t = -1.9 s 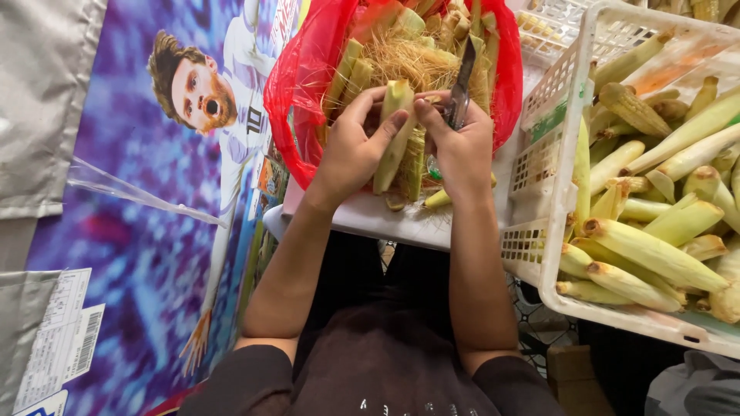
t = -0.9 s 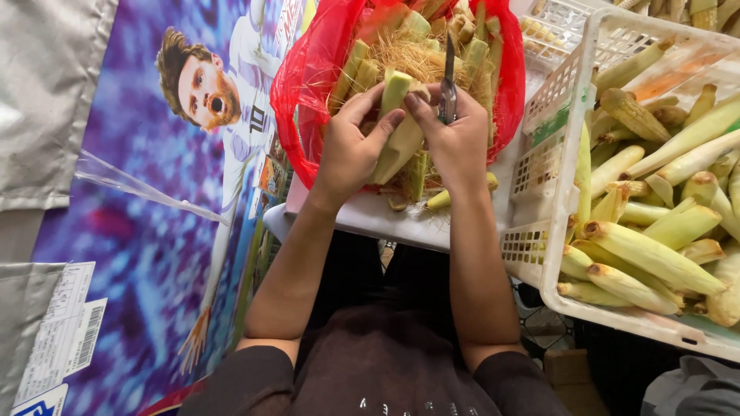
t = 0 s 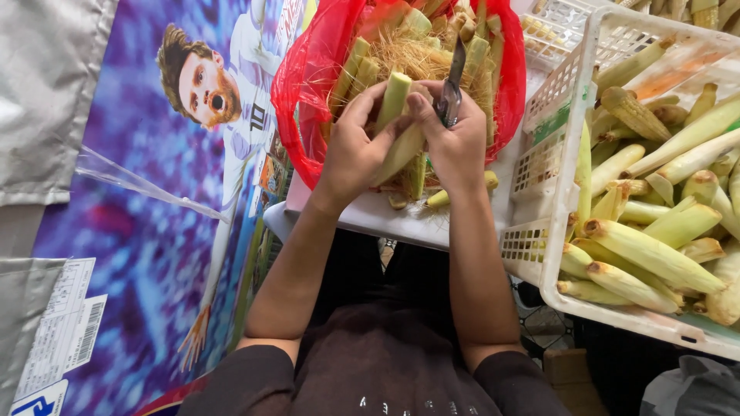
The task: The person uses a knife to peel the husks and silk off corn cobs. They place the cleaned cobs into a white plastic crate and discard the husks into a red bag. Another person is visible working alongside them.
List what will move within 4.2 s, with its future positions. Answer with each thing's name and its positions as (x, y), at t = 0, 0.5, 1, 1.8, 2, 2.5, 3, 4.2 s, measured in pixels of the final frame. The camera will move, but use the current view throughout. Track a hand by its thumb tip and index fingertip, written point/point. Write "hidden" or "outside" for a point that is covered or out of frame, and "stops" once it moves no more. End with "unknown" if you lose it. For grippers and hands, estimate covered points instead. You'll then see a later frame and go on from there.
baby corn cob with green stem end: (387, 118) (390, 121) (380, 115) (354, 95) (367, 118) (377, 138) (386, 140) (394, 146)
knife with green-tipped clear handle: (450, 99) (450, 93) (461, 85) (491, 68) (424, 143) (413, 163) (427, 174) (425, 163)
pale outer corn husk leaf: (404, 148) (399, 143) (402, 135) (426, 76) stops
left hand: (407, 117)/(398, 84) (395, 108)/(401, 81) (389, 102)/(398, 111) (364, 97)/(367, 76) (378, 121)/(381, 109) (386, 143)/(394, 129) (388, 154)/(393, 129) (401, 159)/(397, 122)
right hand: (411, 99)/(412, 91) (412, 96)/(403, 87) (426, 81)/(427, 77) (473, 66)/(472, 39) (429, 147)/(406, 112) (416, 170)/(409, 127) (427, 170)/(417, 128) (430, 160)/(415, 123)

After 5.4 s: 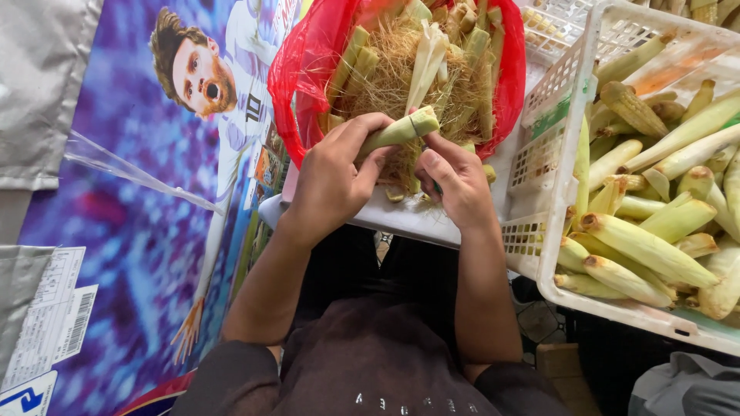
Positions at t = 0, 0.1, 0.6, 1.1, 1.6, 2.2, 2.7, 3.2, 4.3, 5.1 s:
baby corn cob with green stem end: (392, 134) (389, 136) (392, 131) (392, 136) (390, 137) (388, 147) (361, 118) (382, 88) (391, 95) (385, 84)
knife with green-tipped clear handle: (423, 150) (422, 150) (423, 147) (423, 149) (423, 152) (422, 160) (433, 155) (432, 136) (421, 130) (412, 139)
left hand: (387, 150)/(392, 123) (385, 154)/(391, 124) (375, 154)/(384, 124) (378, 156)/(391, 133) (381, 152)/(390, 132) (379, 149)/(398, 154) (346, 117)/(370, 148) (383, 87)/(378, 72) (388, 91)/(387, 62) (385, 87)/(377, 56)
right hand: (427, 151)/(416, 115) (426, 151)/(414, 117) (427, 151)/(413, 117) (426, 156)/(416, 121) (429, 163)/(417, 132) (432, 172)/(421, 143) (440, 156)/(425, 124) (433, 140)/(441, 99) (425, 144)/(422, 104) (421, 159)/(413, 117)

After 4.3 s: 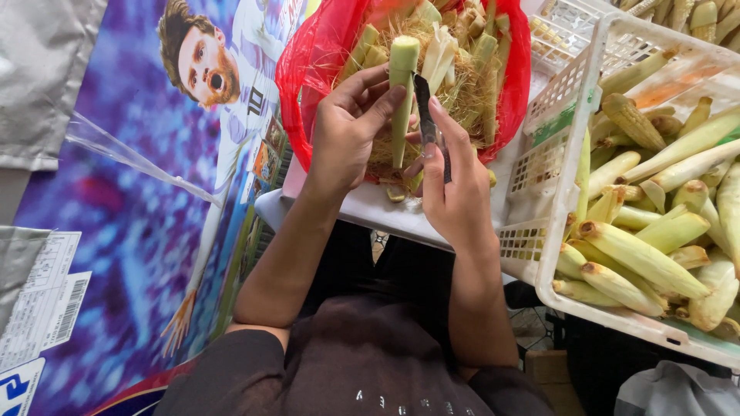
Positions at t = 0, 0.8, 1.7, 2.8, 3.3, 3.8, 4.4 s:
baby corn cob with green stem end: (401, 98) (396, 87) (382, 47) (408, 78) (392, 63) (361, 31) outside
knife with green-tipped clear handle: (430, 134) (420, 143) (452, 114) (455, 85) (458, 74) (474, 51) (499, 15)
inner corn husk with silk: hidden hidden hidden (429, 87) (424, 77) (432, 50) (444, 30)
left hand: (399, 94)/(399, 65) (396, 90)/(390, 59) (374, 48)/(372, 19) (397, 78)/(390, 51) (400, 64)/(396, 44) (368, 43)/(365, 29) (419, 5)/outside
right hand: (434, 148)/(433, 109) (428, 163)/(423, 121) (432, 117)/(441, 99) (430, 81)/(433, 87) (430, 66)/(439, 79) (453, 30)/(460, 46) outside/(477, 1)

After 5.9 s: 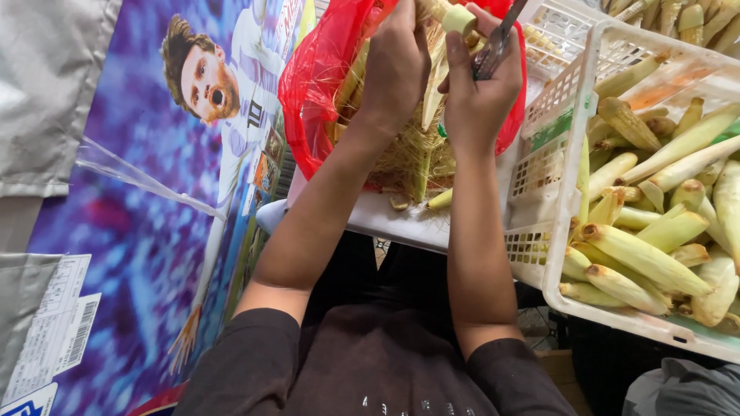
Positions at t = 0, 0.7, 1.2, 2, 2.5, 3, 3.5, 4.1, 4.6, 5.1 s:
baby corn cob with green stem end: (441, 10) (454, 13) (465, 15) (428, 26) (416, 22) (420, 24) (422, 22) (430, 35) (418, 42) (422, 40)
knife with green-tipped clear handle: (488, 60) (551, 25) (530, 25) (481, 40) (491, 45) (486, 51) (480, 53) (490, 57) stops
left hand: (427, 17)/(428, 21) (426, 80)/(430, 18) (459, 37)/(456, 19) (421, 38)/(430, 16) (413, 43)/(410, 5) (416, 46)/(411, 20) (420, 44)/(427, 16) (429, 60)/(426, 32) (419, 63)/(416, 40) (411, 61)/(423, 38)
right hand: (455, 34)/(473, 13) outside outside/(496, 4) (431, 31)/(443, 15) (449, 35)/(466, 6) (436, 40)/(455, 15) (427, 49)/(442, 21) (464, 30)/(456, 42) (474, 31)/(456, 52) (434, 49)/(452, 22)

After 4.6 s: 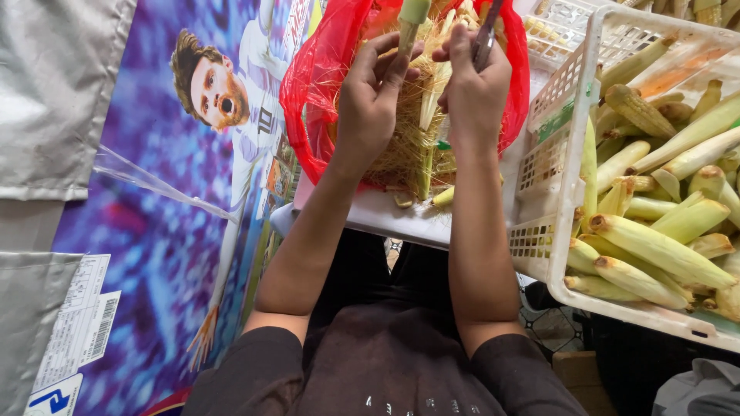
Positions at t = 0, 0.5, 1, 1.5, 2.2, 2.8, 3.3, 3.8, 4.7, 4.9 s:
baby corn cob with green stem end: (406, 40) (408, 38) (401, 41) (435, 36) (460, 30) (461, 35) (463, 35) (448, 53) stops
knife with green-tipped clear handle: (482, 49) (474, 50) (470, 51) (496, 47) (513, 51) (518, 49) (522, 48) (506, 52) (511, 51) (512, 54)
left hand: (407, 61)/(404, 39) (399, 59)/(410, 37) (399, 62)/(400, 51) (425, 80)/(425, 68) (427, 82)/(428, 68) (432, 92)/(432, 79) (431, 96)/(428, 85) (438, 115)/(434, 106) (402, 86)/(406, 72) (436, 102)/(432, 91)
right hand: (460, 26)/(445, 48) (418, 46)/(437, 18) (434, 67)/(475, 7) (446, 27)/(464, 1) (479, 30)/(491, 0) (481, 31)/(488, 15) (482, 30)/(501, 3) (459, 43)/outside (470, 42)/outside (469, 47)/(492, 3)

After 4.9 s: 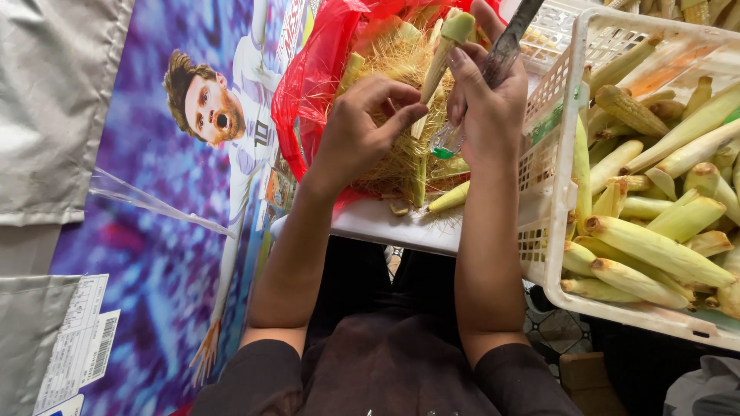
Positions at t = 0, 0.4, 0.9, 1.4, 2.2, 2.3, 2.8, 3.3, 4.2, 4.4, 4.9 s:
baby corn cob with green stem end: (441, 61) (426, 87) (420, 79) (410, 73) (390, 55) (385, 51) (396, 56) (449, 44) (455, 69) (451, 76) (467, 71)
knife with green-tipped clear handle: (498, 62) (483, 77) (476, 92) (470, 91) (465, 74) (464, 66) (465, 58) (513, 60) (522, 89) (518, 93) (532, 105)
left hand: (425, 113)/(421, 102) (416, 96)/(424, 92) (430, 101)/(409, 93) (419, 91)/(397, 94) (406, 72)/(379, 81) (403, 71)/(376, 74) (407, 79)/(388, 79) (411, 83)/(409, 67) (425, 108)/(423, 110) (438, 116)/(444, 108) (433, 119)/(437, 102)
right hand: (455, 57)/(477, 13) (440, 77)/(457, 20) (431, 74)/(438, 70) (425, 80)/(427, 79) (427, 56)/(430, 62) (431, 55)/(429, 67) (412, 58)/(420, 34) (470, 47)/(488, 16) (477, 68)/(504, 25) (473, 73)/(499, 33) (485, 81)/(494, 61)

